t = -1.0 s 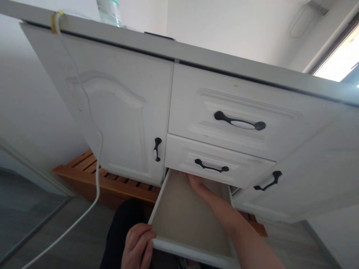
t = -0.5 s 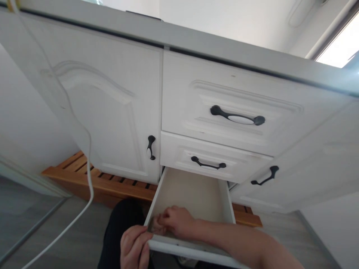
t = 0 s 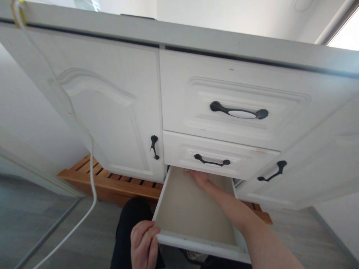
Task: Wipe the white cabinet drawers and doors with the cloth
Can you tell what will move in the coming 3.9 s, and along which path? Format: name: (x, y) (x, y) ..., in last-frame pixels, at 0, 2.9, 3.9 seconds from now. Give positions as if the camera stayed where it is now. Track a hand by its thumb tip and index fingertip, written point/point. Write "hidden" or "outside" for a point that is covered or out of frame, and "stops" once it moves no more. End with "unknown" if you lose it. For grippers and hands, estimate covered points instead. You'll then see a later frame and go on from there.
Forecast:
white drawer with black handle: (199, 218) (200, 216) (202, 197)
left hand: (152, 236)/(158, 232) (119, 233)/(115, 215) (156, 180)/(146, 173)

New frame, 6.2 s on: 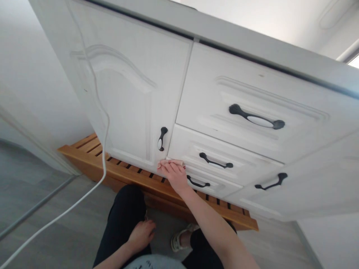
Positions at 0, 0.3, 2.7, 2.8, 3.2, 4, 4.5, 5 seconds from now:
pink cloth with red pattern: (170, 164) (163, 175) (202, 195) (206, 195) (216, 193) (203, 211) (196, 218) (196, 225)
right hand: (166, 173)/(161, 168) (166, 176)/(164, 172) (200, 196)/(199, 196) (207, 198)/(202, 198) (218, 197)/(213, 193) (204, 216)/(202, 212) (203, 214)/(200, 205) (202, 216)/(204, 208)

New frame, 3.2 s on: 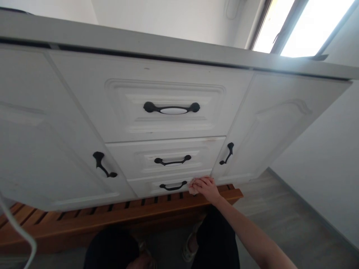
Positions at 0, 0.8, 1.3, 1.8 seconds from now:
pink cloth with red pattern: (195, 186) (183, 212) (173, 226) (173, 234)
right hand: (198, 188)/(192, 188) (183, 218)/(183, 213) (178, 217)/(177, 209) (178, 220)/(180, 210)

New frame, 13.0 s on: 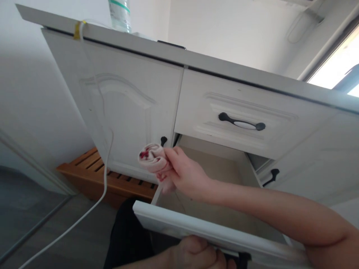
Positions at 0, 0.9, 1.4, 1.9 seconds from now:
pink cloth with red pattern: (155, 163) outside (297, 223) (279, 201)
white drawer with black handle: (219, 217) hidden hidden (218, 169)
right hand: (165, 173)/(160, 164) (312, 244)/(320, 265) unknown

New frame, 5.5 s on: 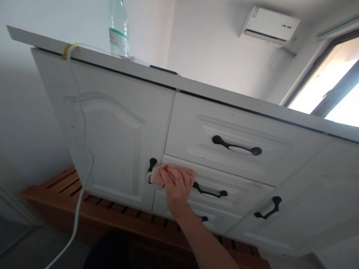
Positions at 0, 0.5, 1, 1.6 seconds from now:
pink cloth with red pattern: (165, 176) (179, 198) (230, 217) (223, 266)
right hand: (163, 176)/(159, 170) (177, 202)/(176, 197) (235, 220)/(227, 210) outside/(227, 256)

